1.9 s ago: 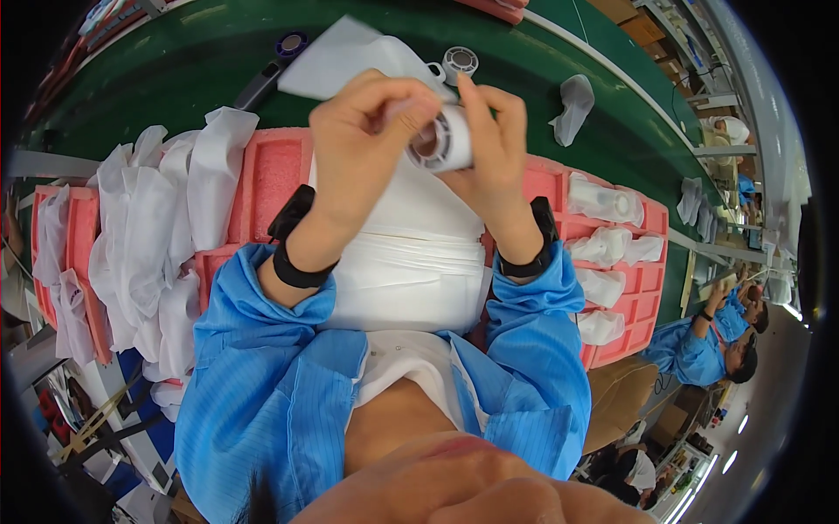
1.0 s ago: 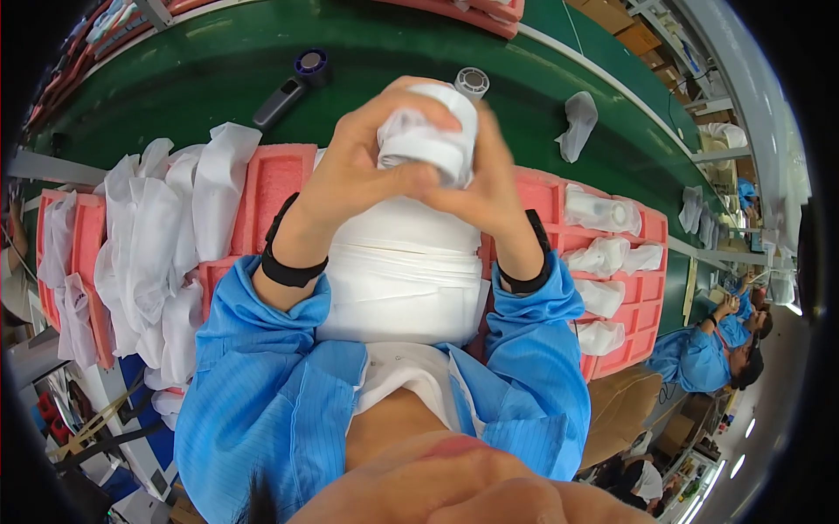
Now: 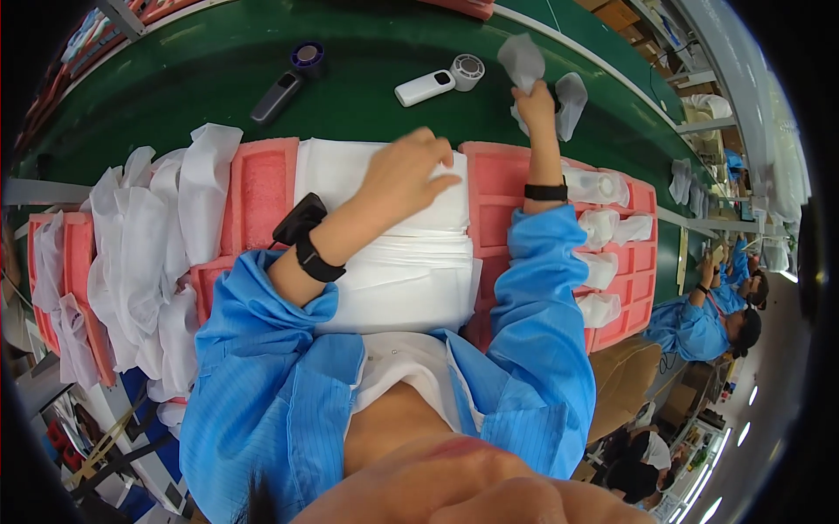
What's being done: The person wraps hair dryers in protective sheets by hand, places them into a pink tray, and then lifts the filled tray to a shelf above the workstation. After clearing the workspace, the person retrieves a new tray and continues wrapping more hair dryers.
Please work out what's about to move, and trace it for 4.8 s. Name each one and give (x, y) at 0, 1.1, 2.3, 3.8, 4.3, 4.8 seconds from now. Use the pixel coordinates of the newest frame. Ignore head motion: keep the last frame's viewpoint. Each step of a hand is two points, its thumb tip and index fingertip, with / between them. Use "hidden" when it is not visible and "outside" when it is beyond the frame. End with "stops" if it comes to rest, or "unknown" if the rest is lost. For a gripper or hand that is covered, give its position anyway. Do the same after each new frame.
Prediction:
white hair dryer: (524, 76) (631, 243) (632, 254) stops
white protective sleeve: (523, 68) (631, 243) (632, 254) stops
white hair dryer: (442, 81) (442, 81) (484, 100) (435, 107) (444, 97) (399, 98)
white protective sleeve: hidden hidden (389, 144) (411, 92) (426, 90) (401, 101)
left hand: (452, 186)/(439, 170) (455, 192)/(447, 187) (408, 124)/(401, 118) (435, 143)/(443, 135) (432, 148)/(445, 132) (414, 134)/(409, 72)
right hand: (507, 92)/(523, 93) (637, 241)/(641, 246) (522, 121)/(543, 80) (421, 124)/(457, 56) (428, 118)/(462, 66) (409, 124)/(432, 76)

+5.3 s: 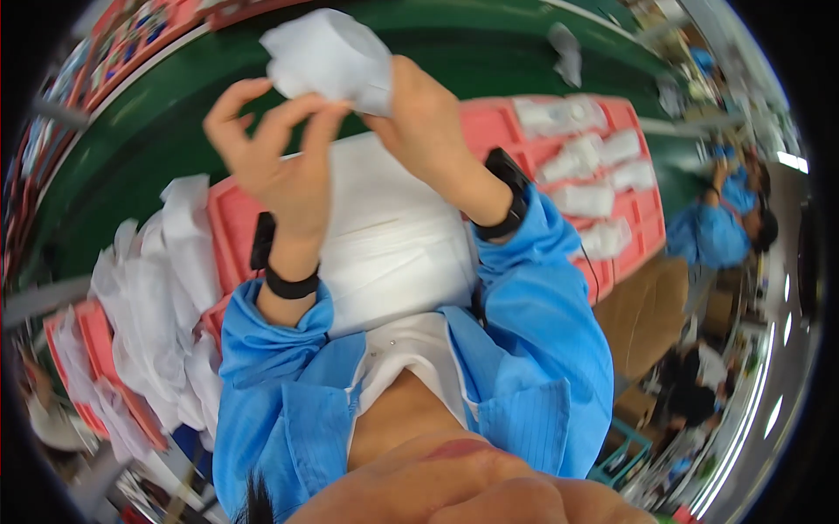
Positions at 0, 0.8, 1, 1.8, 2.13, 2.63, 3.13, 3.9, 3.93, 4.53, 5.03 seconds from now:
white hair dryer: (338, 63) (650, 224) (633, 216) stops
white protective sleeve: (330, 60) (650, 224) (633, 216) stops
dark grey and purple hair dryer: (270, 105) (270, 105) (270, 105) (355, 62) (318, 116) (311, 105) (296, 126) (275, 131) (266, 138) (300, 75) (286, 124)
white protective sleeve: hidden hidden hidden (345, 178) (298, 170) (284, 130) (230, 122) (280, 124) (270, 128) (298, 72) (279, 123)
left hand: (337, 106)/(314, 96) (427, 174)/(415, 159) (398, 171)/(391, 167) (370, 152)/(368, 146) (335, 133)/(332, 132) (309, 117)/(310, 118) (264, 107)/(276, 100) (328, 126)/(314, 73) (323, 125)/(307, 73) (328, 104)/(283, 79) (240, 104)/(229, 103)
right hand: (364, 108)/(374, 75) (651, 205)/(660, 204) (620, 144)/(638, 149) (433, 48)/(433, 7) (480, 78)/(482, 19) (459, 84)/(489, 25) (351, 124)/(327, 68) (323, 140)/(337, 71) (323, 144)/(337, 72) (360, 100)/(358, 63) (353, 139)/(352, 123)

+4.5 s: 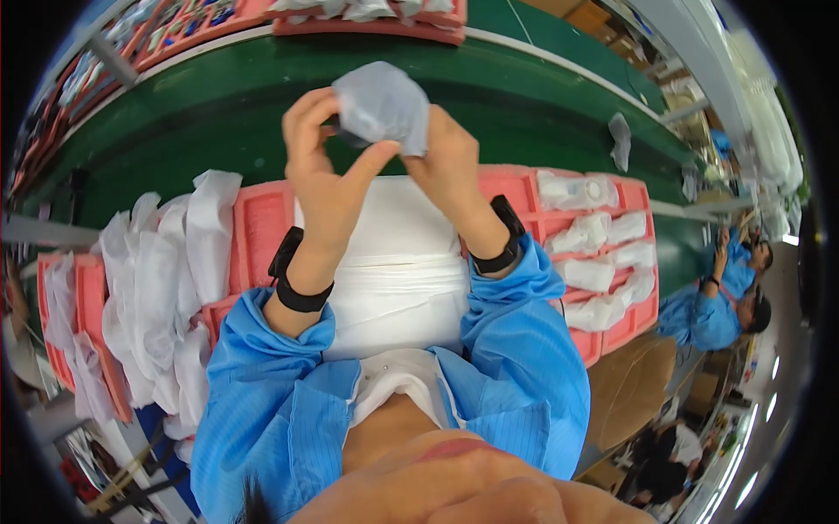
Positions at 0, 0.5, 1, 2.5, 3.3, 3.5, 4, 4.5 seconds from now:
dark grey and purple hair dryer: (383, 110) (354, 145) (471, 89) (394, 50) stops
white protective sleeve: (383, 107) (347, 144) (463, 90) (394, 50) stops
bunch of wrapped hair dryers: hidden hidden hidden hidden hidden hidden outside (243, 94)
left hand: (389, 138)/(358, 106) (309, 114)/(299, 110) (391, 179)/(389, 174) (322, 133)/(326, 133) (326, 135)/(327, 132) (329, 133)/(331, 129) (328, 131)/(329, 130) (266, 105)/(263, 92)
right hand: (407, 142)/(414, 109) (395, 174)/(395, 160) (463, 96)/(481, 70) outside outside outside outside (276, 111)/(280, 79)

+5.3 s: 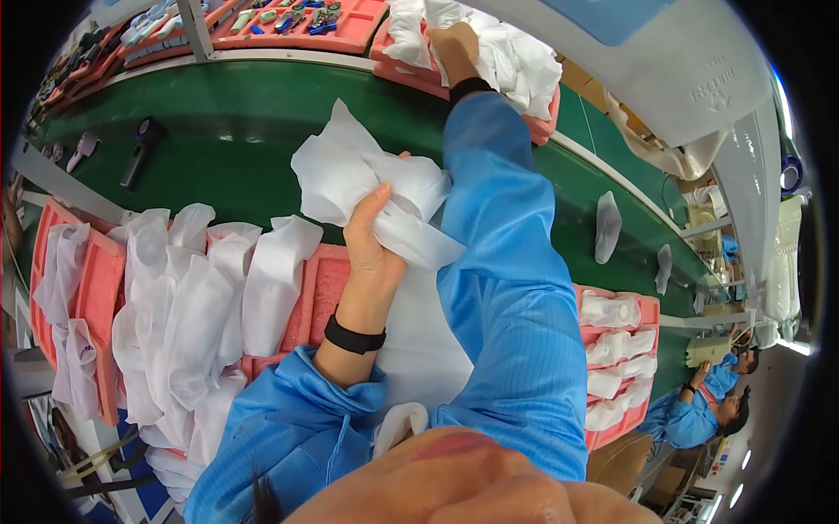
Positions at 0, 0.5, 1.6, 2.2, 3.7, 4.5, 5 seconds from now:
bunch of wrapped hair dryers: (371, 186) (424, 186) (498, 227) (546, 263) (554, 285) (700, 380) (664, 389)
wrapped hair dryer: hidden hidden (678, 387) (639, 419) (627, 423) stops
left hand: (386, 185)/(373, 150) (433, 187)/(415, 151) (501, 211)/(494, 185) (562, 260)/(554, 232) (574, 285)/(566, 263) (605, 346)/(608, 325) (589, 321)/(591, 314)
right hand: (434, 29)/(450, 31) (518, 55)/(527, 51) (666, 387)/(666, 387) (636, 417)/(639, 425) (665, 272)/(667, 273) (686, 381)/(686, 383) (661, 392)/(662, 394)

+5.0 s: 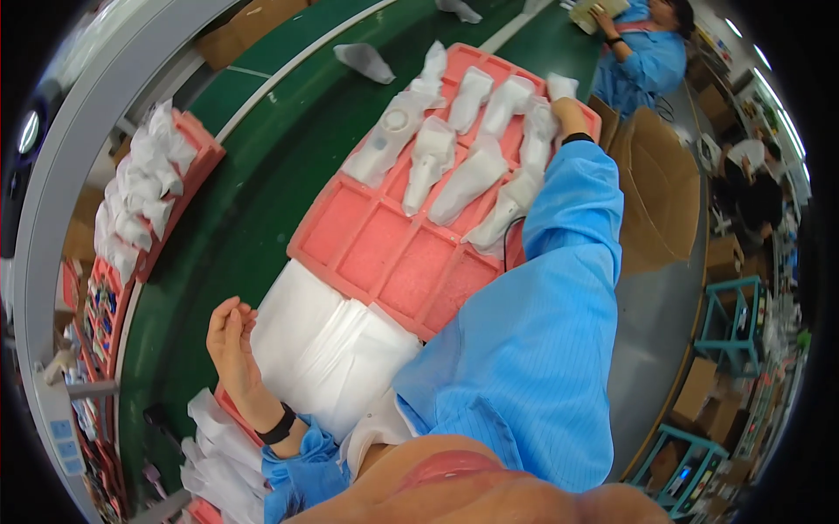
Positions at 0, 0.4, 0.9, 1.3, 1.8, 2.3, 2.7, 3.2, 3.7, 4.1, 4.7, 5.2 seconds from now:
wrapped hair dryer: hidden hidden hidden hidden hidden hidden (417, 53) (437, 54) (444, 71) stops
left hand: (230, 313)/(232, 302) (208, 349)/(212, 337) (167, 364)/(167, 355) (164, 352)/(166, 344) (168, 348)/(171, 340) (159, 350)/(160, 341) (175, 349)/(174, 336) (203, 311)/(205, 302) (180, 342)/(181, 332) (159, 354)/(160, 344) (168, 343)/(170, 335) (166, 345)/(166, 337)
right hand: (563, 97)/(569, 96) (424, 66)/(432, 43) (119, 181)/(132, 155) (126, 180)/(134, 162) (122, 179)/(122, 167) (168, 127)/(164, 111) (425, 47)/(428, 49) (438, 63)/(444, 63) (165, 168)/(161, 158) (125, 246)/(125, 228) (122, 205)/(122, 195) (131, 224)/(132, 212)

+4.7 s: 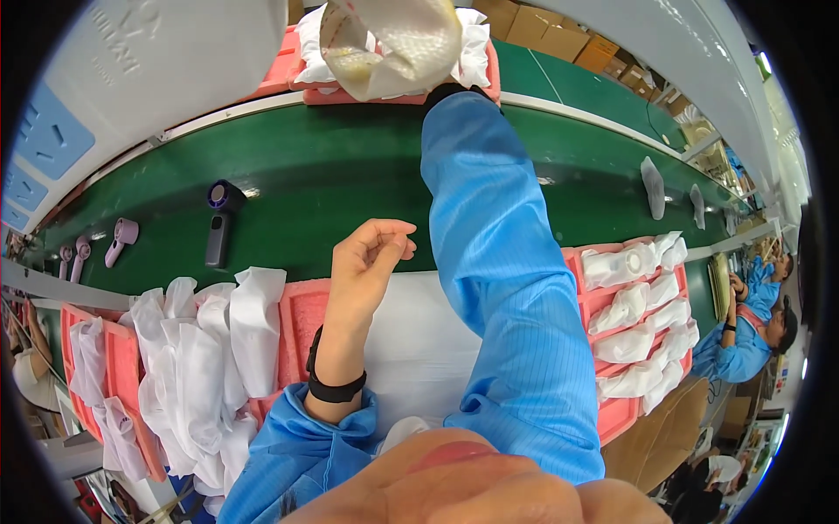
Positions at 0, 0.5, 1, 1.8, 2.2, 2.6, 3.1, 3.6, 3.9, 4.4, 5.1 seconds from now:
wrapped hair dryer: hidden hidden (438, 80) (443, 55) (675, 236) (699, 279) hidden hidden hidden (676, 320) (676, 320)
dark grey and purple hair dryer: (220, 220) (220, 220) (220, 220) (220, 220) (220, 220) (220, 220) (220, 220) (230, 275) (255, 291) (495, 378) (530, 274)
left hand: (403, 235)/(412, 229) (399, 235)/(408, 227) (396, 242)/(406, 234) (412, 243)/(419, 236) (469, 260)/(472, 243) (471, 281)/(473, 269) (482, 343)/(471, 337) (447, 350)/(441, 336) (448, 359)/(440, 342) (474, 348)/(463, 332) (477, 321)/(470, 312)
right hand: (406, 44)/(413, 38) (383, 65)/(395, 59) (409, 55)/(419, 57) (419, 62)/(429, 65) (662, 231)/(665, 223) (673, 260)/(673, 259) (615, 189)/(614, 169) (263, 232)/(239, 207) (308, 239)/(288, 194) (543, 310)/(582, 283) (538, 242)/(548, 202)

